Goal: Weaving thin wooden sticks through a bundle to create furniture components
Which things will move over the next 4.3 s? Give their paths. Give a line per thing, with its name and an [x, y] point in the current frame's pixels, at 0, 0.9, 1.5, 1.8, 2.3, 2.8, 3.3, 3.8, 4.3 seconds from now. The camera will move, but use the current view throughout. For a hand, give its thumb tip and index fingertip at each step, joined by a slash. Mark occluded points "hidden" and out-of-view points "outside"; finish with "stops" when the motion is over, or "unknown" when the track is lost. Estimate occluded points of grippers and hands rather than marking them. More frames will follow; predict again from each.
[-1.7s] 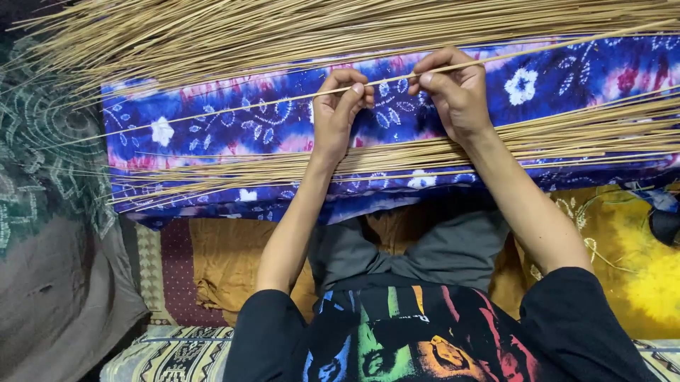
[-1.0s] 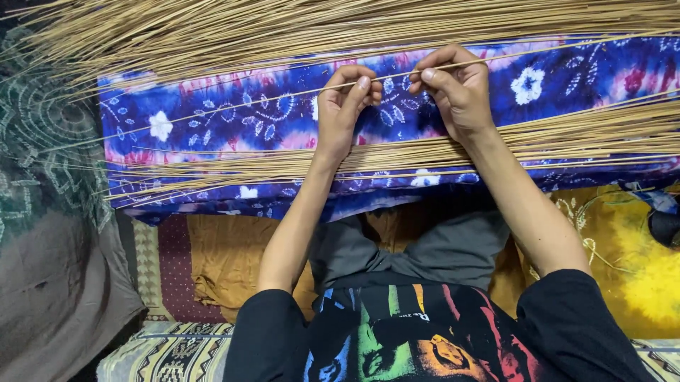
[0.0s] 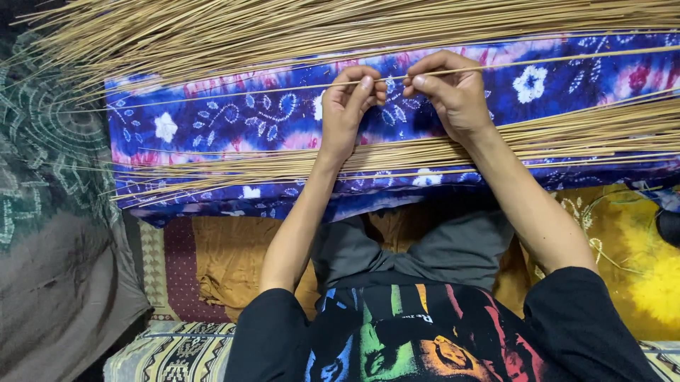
right hand: [415, 82]/[414, 71] [430, 69]/[431, 59] [427, 71]/[425, 63] [428, 72]/[428, 62] [421, 80]/[423, 68] [419, 81]/[422, 70] [410, 88]/[412, 81] stops

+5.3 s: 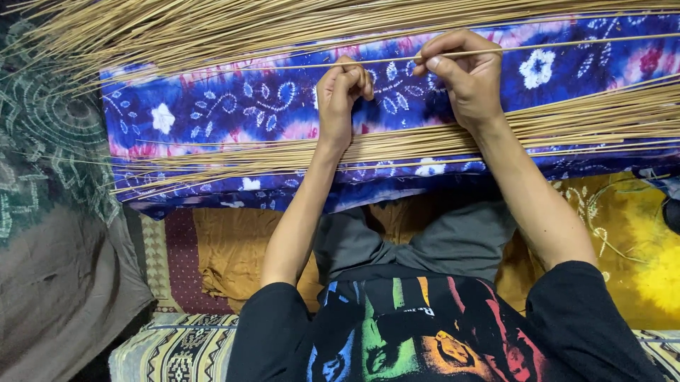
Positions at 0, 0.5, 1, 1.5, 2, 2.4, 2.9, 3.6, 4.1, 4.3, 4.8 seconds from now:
single thin wooden stick: [398, 59] [398, 70] [396, 64] [396, 69] [394, 69] [393, 75] [395, 73] stops
left hand: [354, 74]/[361, 83] [378, 72]/[388, 78] [379, 76]/[380, 75] [378, 75]/[377, 69] [373, 73]/[375, 68] [371, 69]/[378, 78] [390, 82]/[391, 73] [388, 81]/[389, 72] [389, 83]/[391, 72] [393, 87]/[394, 76] [394, 82]/[396, 80]
right hand: [427, 64]/[430, 53] [409, 75]/[407, 66] [419, 65]/[417, 57] [419, 68]/[415, 60] [412, 73]/[410, 66] [405, 80]/[404, 74] [409, 76]/[406, 71] [407, 78]/[402, 72] [406, 79]/[402, 76] [409, 78]/[406, 73] [412, 78]/[409, 76]

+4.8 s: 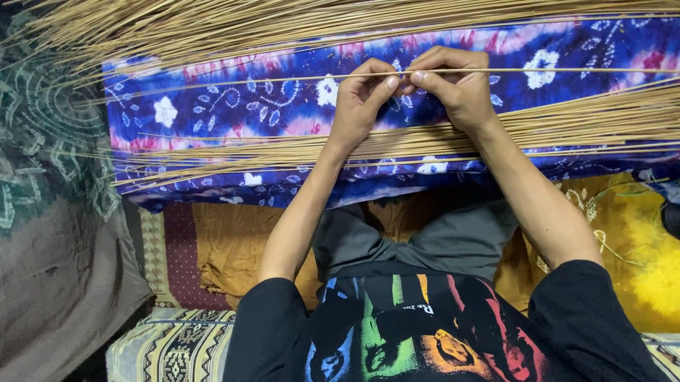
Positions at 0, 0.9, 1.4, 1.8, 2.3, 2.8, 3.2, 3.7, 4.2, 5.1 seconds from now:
left hand: [396, 82]/[399, 80] [384, 82]/[388, 75] [384, 83]/[385, 78] [381, 84]/[384, 80] [379, 81]/[390, 82] [392, 82]/[393, 71] [393, 85]/[393, 67] [385, 73]/[387, 61] stops
right hand: [414, 77]/[411, 75] [400, 88]/[398, 81] [398, 90]/[395, 84] [396, 92]/[395, 85] [408, 79]/[405, 77] [411, 80]/[409, 75] [410, 78]/[409, 76] [423, 63]/[426, 53] [426, 60]/[425, 53] [419, 69]/[417, 59]

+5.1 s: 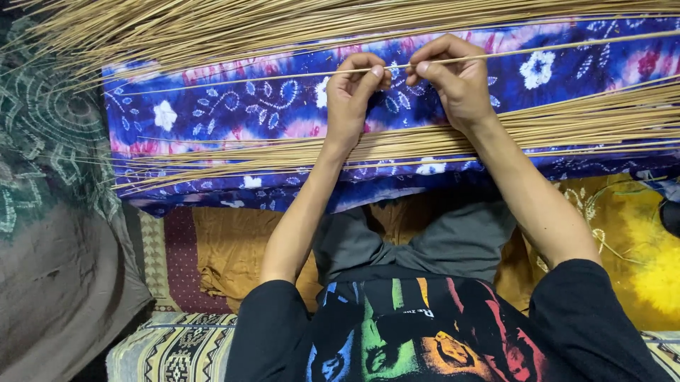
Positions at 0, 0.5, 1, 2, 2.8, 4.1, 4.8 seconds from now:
single thin wooden stick: [406, 66] [410, 60] [413, 59] [422, 57] [425, 64] [449, 53] [453, 53]
left hand: [382, 72]/[384, 64] [378, 70]/[378, 61] [379, 72]/[378, 62] [369, 67]/[372, 59] [386, 75]/[387, 66] [346, 63]/[341, 52] [369, 68]/[373, 53]
right hand: [418, 70]/[416, 60] [427, 60]/[427, 53] [425, 61]/[426, 53] [434, 55]/[431, 49] [414, 69]/[415, 61] stops

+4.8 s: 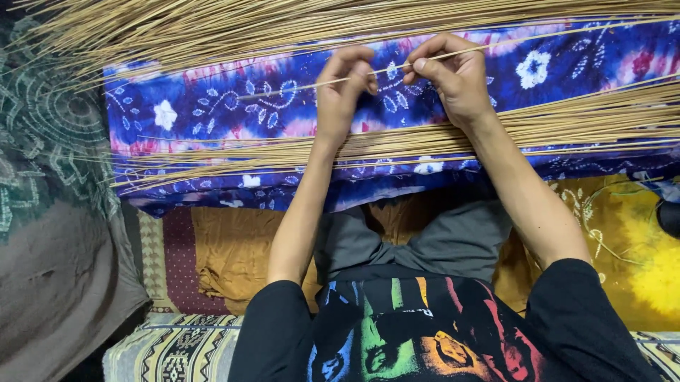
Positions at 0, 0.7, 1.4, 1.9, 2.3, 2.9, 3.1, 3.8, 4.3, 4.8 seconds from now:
single thin wooden stick: [452, 54] [445, 56] [432, 52] [427, 54] [415, 58] [404, 61] [403, 56] [395, 61] [388, 62] [382, 61]
left hand: [368, 69]/[372, 54] [369, 72]/[370, 67] [355, 70]/[352, 63] [350, 72]/[351, 65] [361, 72]/[360, 64] [364, 73]/[364, 64] [350, 71]/[350, 62] [369, 70]/[368, 61] [368, 70]/[365, 60] [359, 69]/[359, 62]
right hand: [414, 66]/[415, 58] [414, 66]/[413, 56] [427, 56]/[427, 46] [425, 57]/[425, 47] [421, 60]/[421, 51] [421, 62]/[420, 52] [431, 54]/[433, 46] [420, 62]/[420, 52] [419, 62]/[419, 52] [424, 58]/[425, 48]

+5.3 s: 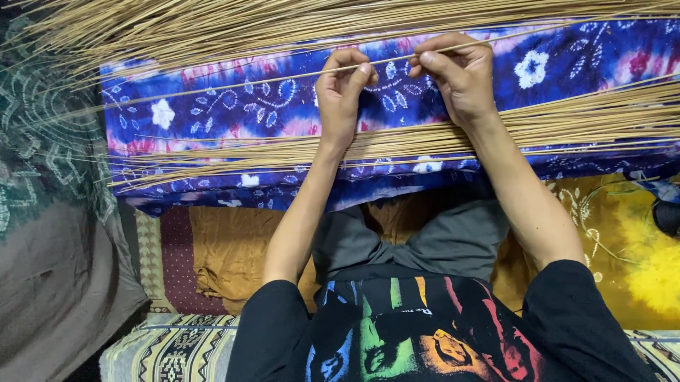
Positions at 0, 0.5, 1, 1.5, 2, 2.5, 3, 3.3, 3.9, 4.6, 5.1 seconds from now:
single thin wooden stick: [377, 62] [373, 64] [362, 77] [349, 74] [319, 68] [282, 75] [259, 130] hidden hidden hidden hidden
small bundle of thin wooden sticks: [410, 141] [410, 141] [410, 141] [410, 141] [410, 141] [410, 141] [410, 141] [418, 150] [417, 182] [420, 126] [420, 124]
left hand: [369, 69]/[367, 59] [368, 70]/[365, 62] [381, 76]/[379, 69] [374, 71]/[373, 64] [360, 61]/[357, 54] [392, 76]/[393, 65] [341, 123]/[343, 118] [364, 162]/[359, 132] [338, 182]/[340, 172] [337, 148]/[337, 119] [332, 146]/[329, 125]
right hand: [422, 59]/[422, 48] [415, 66]/[414, 55] [408, 74]/[404, 62] [422, 63]/[425, 51] outside [414, 78]/[407, 70] [509, 114]/[500, 105] [508, 143]/[516, 113] [523, 165]/[523, 157] [519, 128]/[539, 84] [538, 78]/[557, 66]

